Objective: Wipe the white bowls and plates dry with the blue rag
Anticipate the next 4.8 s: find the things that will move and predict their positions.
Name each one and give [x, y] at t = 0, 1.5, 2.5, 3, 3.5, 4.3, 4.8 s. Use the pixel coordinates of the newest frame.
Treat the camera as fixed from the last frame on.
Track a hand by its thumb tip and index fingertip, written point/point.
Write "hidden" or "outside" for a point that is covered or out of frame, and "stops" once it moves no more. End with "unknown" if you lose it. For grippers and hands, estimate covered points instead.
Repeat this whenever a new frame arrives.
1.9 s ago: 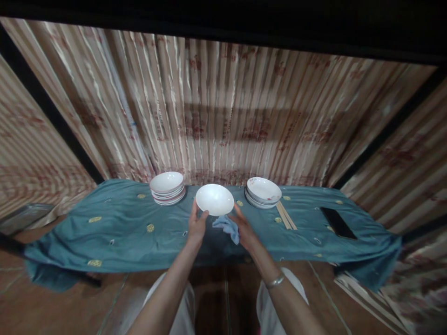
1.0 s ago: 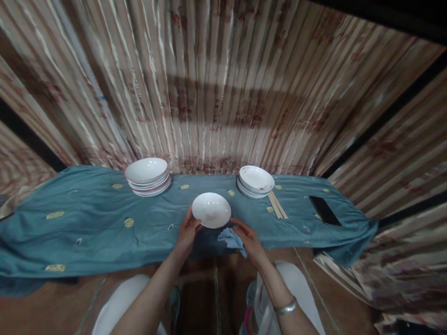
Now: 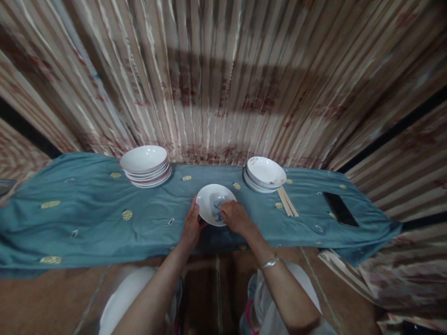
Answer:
blue rag: [219, 207] [220, 194] [228, 223] [207, 221] [205, 207] [219, 202] [217, 217]
right hand: [221, 212]/[216, 213] [226, 198]/[221, 187] [231, 218]/[229, 220] [212, 220]/[204, 214] [210, 209]/[201, 197] [221, 209]/[218, 208] [219, 219]/[218, 224]

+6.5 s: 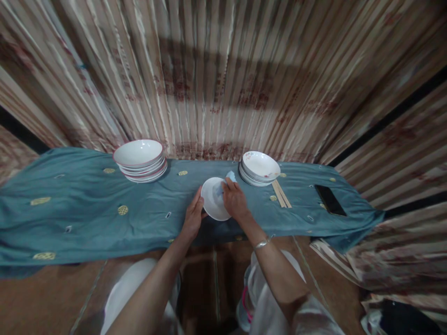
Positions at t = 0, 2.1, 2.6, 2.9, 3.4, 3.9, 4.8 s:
blue rag: [223, 188] [205, 206] [208, 196] [215, 202] [222, 217] [238, 215] [238, 206]
right hand: [225, 192]/[221, 184] [207, 202]/[200, 197] [211, 198]/[208, 189] [218, 204]/[214, 200] [223, 213]/[222, 214] [238, 213]/[238, 216] [241, 203]/[233, 202]

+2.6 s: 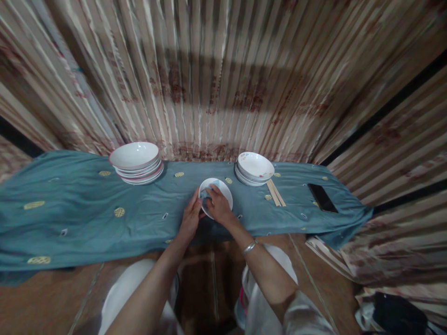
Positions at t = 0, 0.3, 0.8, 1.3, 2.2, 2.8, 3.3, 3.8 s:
white bowl with red flower pattern: [216, 196] [215, 197] [216, 198] [215, 199] [207, 197] [207, 196] [210, 196] [220, 201]
blue rag: [205, 196] [212, 202] [218, 217] [234, 214] [234, 205] [230, 206] [224, 194] [228, 182]
left hand: [202, 198]/[199, 188] [203, 198]/[199, 189] [203, 197]/[200, 188] [202, 197]/[199, 188] [197, 204]/[188, 191] [214, 214]/[221, 211] [212, 202]/[214, 200] [219, 201]/[216, 200]
right hand: [208, 199]/[204, 190] [214, 204]/[211, 200] [220, 213]/[219, 214] [234, 212]/[234, 215] [236, 203]/[229, 202] [232, 202]/[225, 199] [225, 192]/[221, 192] [227, 192]/[225, 178]

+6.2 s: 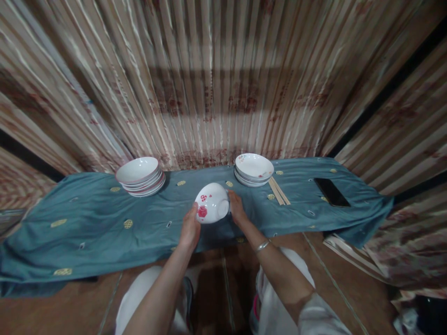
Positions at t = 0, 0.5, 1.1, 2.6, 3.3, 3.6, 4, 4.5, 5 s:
blue rag: [227, 197] [228, 192] [212, 189] [227, 196] [231, 191] [232, 189] [224, 189] [206, 195] [212, 189]
left hand: [198, 201]/[205, 202] [201, 206]/[203, 202] [204, 205]/[205, 205] [201, 204]/[204, 204] [205, 207]/[208, 207] [209, 207]/[205, 198] [207, 203]/[207, 200] stops
right hand: [229, 191]/[222, 191] [229, 188]/[222, 185] [212, 208]/[205, 193] [228, 190]/[222, 186] [232, 189]/[225, 186] [233, 185]/[226, 181] [225, 190]/[219, 182] [208, 214]/[200, 199] [214, 204]/[207, 190]

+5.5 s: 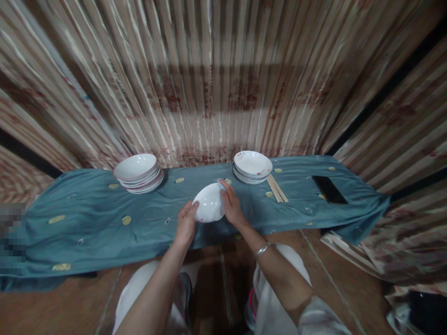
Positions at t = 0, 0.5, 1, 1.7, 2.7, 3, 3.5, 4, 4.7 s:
white bowl with red flower pattern: [209, 203] [207, 203] [209, 201] [215, 198] [208, 202] [205, 204] [206, 201] [204, 201] [199, 203]
blue rag: [221, 187] [225, 199] [226, 193] [229, 185] [205, 189] [210, 184] [218, 186] [221, 191] [218, 211]
left hand: [200, 201]/[200, 204] [198, 201]/[198, 201] [201, 202]/[203, 200] [212, 205]/[206, 193] [206, 201]/[205, 202] [205, 200]/[205, 200] [201, 200]/[202, 198] [197, 199]/[199, 197] [188, 201]/[192, 198]
right hand: [223, 191]/[218, 181] [227, 193]/[221, 189] [228, 189]/[221, 187] [230, 185]/[225, 178] [206, 207]/[199, 194] [210, 200]/[204, 186] [219, 190]/[215, 181] [223, 191]/[218, 185] [219, 196]/[215, 191]

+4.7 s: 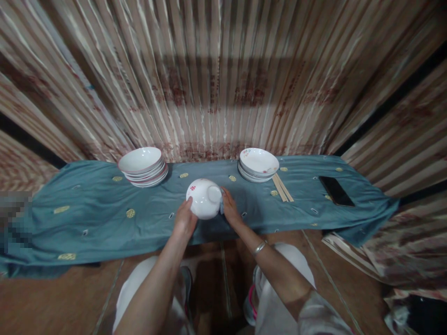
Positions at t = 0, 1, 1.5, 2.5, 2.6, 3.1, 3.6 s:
blue rag: [222, 207] [209, 208] [199, 200] [217, 189] [217, 189] [219, 190] [219, 192]
right hand: [223, 193]/[220, 188] [207, 219]/[209, 199] [204, 216]/[194, 203] [218, 189]/[216, 177] [218, 190]/[217, 178] [220, 196]/[220, 182] [218, 205]/[217, 192]

